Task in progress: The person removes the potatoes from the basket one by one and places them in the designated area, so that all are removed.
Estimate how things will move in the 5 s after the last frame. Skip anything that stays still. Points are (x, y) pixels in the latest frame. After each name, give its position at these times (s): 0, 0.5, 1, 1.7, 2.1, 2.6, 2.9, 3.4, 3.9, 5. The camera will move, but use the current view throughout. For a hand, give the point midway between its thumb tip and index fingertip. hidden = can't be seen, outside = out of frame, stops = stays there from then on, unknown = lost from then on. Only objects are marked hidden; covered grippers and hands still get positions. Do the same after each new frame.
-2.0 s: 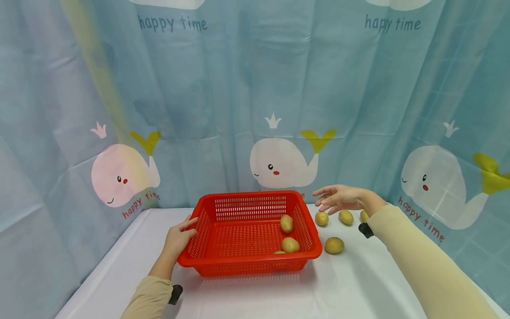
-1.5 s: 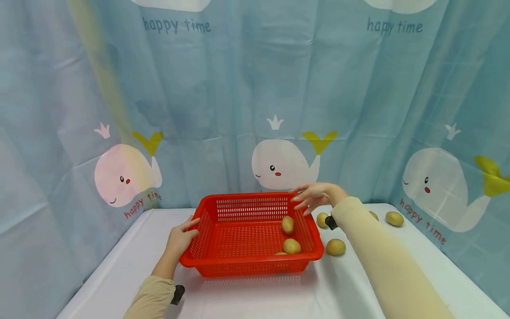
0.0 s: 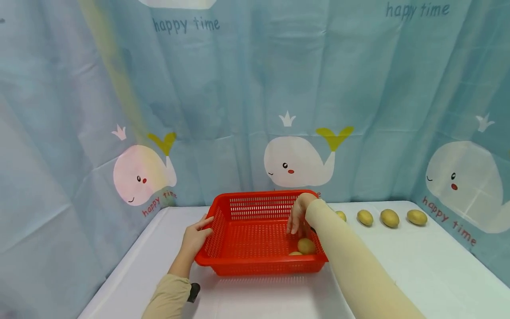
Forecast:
yellow potato: (306, 246) (306, 246) (306, 246) (291, 245) (290, 246) (289, 247) (287, 239) (290, 221) (304, 213) (324, 217)
right hand: (285, 236) (279, 237) (286, 238) (277, 242) (278, 246) (279, 246) (277, 240) (280, 221) (295, 210) (317, 214)

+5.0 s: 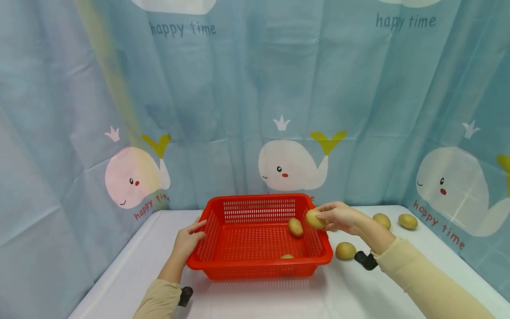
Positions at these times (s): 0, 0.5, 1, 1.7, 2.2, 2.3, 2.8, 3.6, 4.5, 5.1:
yellow potato: (316, 219) (328, 219) (345, 215) (367, 222) (373, 230) (374, 232) (377, 244) (372, 247) stops
right hand: (310, 216) (322, 215) (340, 212) (362, 218) (369, 228) (370, 231) (372, 241) (366, 242) (369, 243) (380, 233)

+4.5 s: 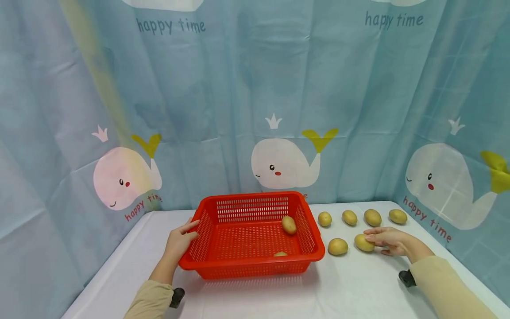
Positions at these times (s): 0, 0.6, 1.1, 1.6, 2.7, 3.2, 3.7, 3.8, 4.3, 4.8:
right hand: (361, 239) (371, 229) (355, 219) (338, 207) (289, 205) (266, 219) (264, 240) (265, 245) (261, 253) (258, 258)

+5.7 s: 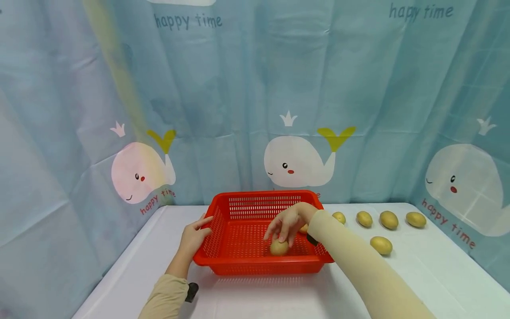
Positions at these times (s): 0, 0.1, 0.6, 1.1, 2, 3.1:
yellow potato: (279, 247) (278, 241) (286, 217) (296, 203) (312, 206) (337, 205)
right hand: (267, 244) (268, 239) (278, 216) (289, 200) (308, 202) (332, 201)

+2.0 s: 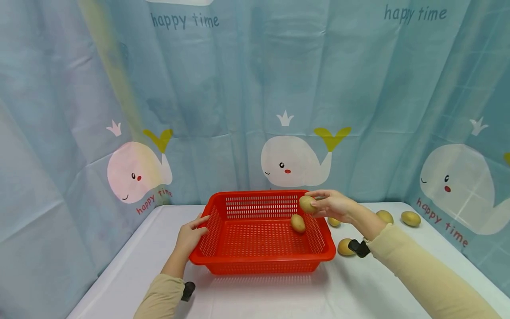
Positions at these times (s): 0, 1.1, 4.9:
yellow potato: (308, 205) (332, 204) hidden
right hand: (304, 201) (328, 201) unknown

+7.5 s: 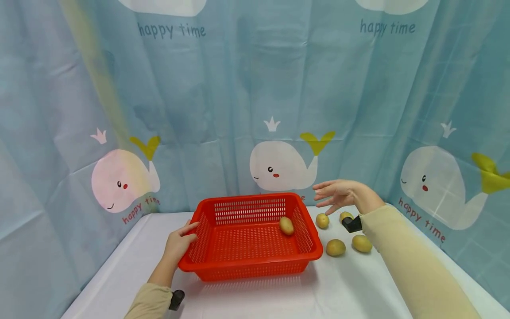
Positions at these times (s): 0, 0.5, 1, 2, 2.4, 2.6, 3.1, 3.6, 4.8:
yellow potato: (286, 226) (286, 226) (286, 226) (279, 231) (278, 232) (276, 232) (276, 220) (283, 207) (313, 215)
right hand: (311, 191) (286, 197) (280, 211) (273, 224) (271, 227) (270, 226) (270, 216) (278, 204) (311, 210)

